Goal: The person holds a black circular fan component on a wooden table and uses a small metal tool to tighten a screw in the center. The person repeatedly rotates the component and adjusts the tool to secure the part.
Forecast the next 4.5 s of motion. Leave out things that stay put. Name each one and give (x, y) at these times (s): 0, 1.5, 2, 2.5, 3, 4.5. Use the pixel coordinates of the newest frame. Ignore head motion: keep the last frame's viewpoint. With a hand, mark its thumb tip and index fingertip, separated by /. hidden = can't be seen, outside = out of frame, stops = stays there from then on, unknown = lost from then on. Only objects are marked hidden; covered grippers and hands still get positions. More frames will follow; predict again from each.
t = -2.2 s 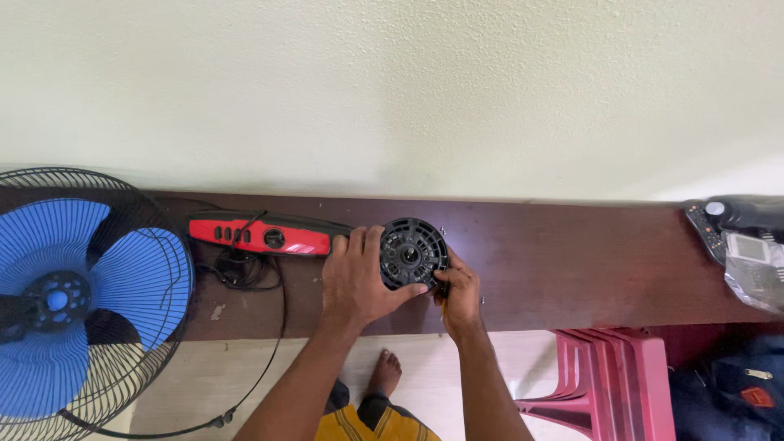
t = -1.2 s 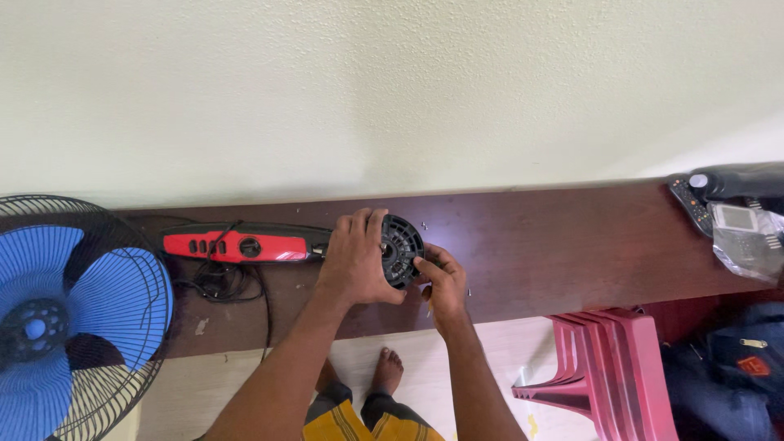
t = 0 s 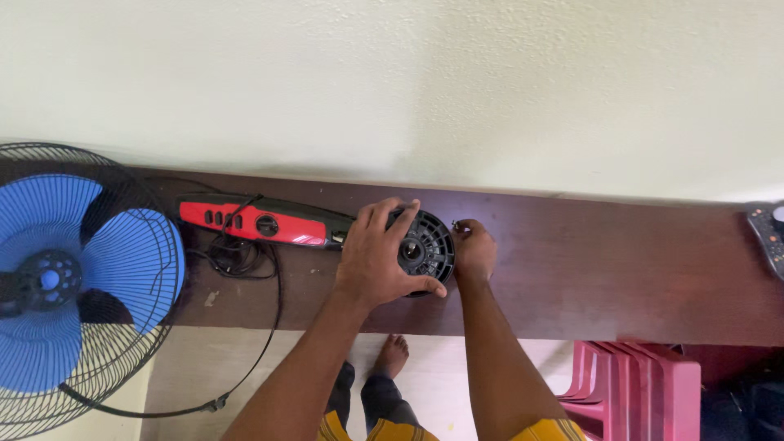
small green and yellow screwdriver: hidden (455, 271) (456, 261) (462, 271) (438, 273) (421, 281)
small metal screw: (456, 227) (427, 264) (428, 261) hidden hidden hidden
left hand: (445, 299)/(412, 205) (422, 255)/(405, 209) (423, 254)/(406, 211) (422, 255)/(406, 211) (424, 260)/(405, 215) (426, 260)/(406, 217)
right hand: (452, 230)/(462, 225) (434, 262)/(436, 257) (432, 261)/(436, 254) (450, 251)/(442, 237) (439, 265)/(443, 259) (426, 279)/(425, 270)

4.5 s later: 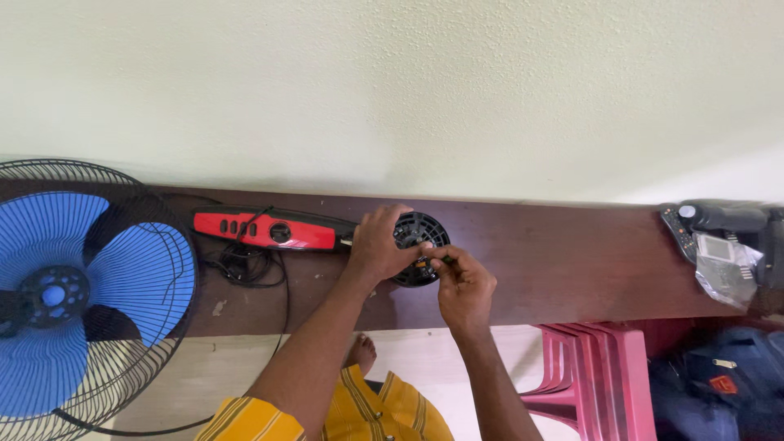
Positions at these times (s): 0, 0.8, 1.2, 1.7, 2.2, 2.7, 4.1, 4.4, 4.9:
right hand: (436, 259)/(435, 251) (432, 253)/(434, 245) (421, 256)/(432, 236) (431, 249)/(438, 256) (432, 245)/(441, 253) (430, 247)/(448, 262) (430, 250)/(448, 261) (437, 256)/(445, 258) (424, 253)/(435, 263)

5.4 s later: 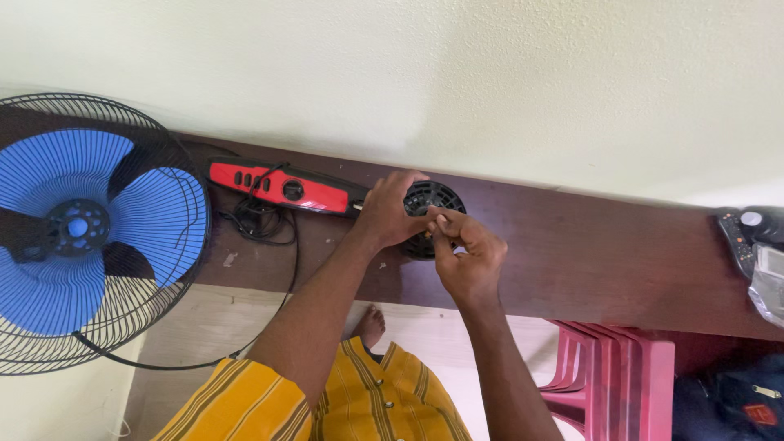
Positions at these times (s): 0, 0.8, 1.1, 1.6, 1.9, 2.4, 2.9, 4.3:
right hand: (435, 219)/(438, 222) (426, 222)/(444, 235) (420, 225)/(432, 239) (432, 219)/(446, 233) (434, 223)/(440, 230) (426, 227)/(435, 237) (438, 224)/(451, 235) (428, 225)/(433, 218)

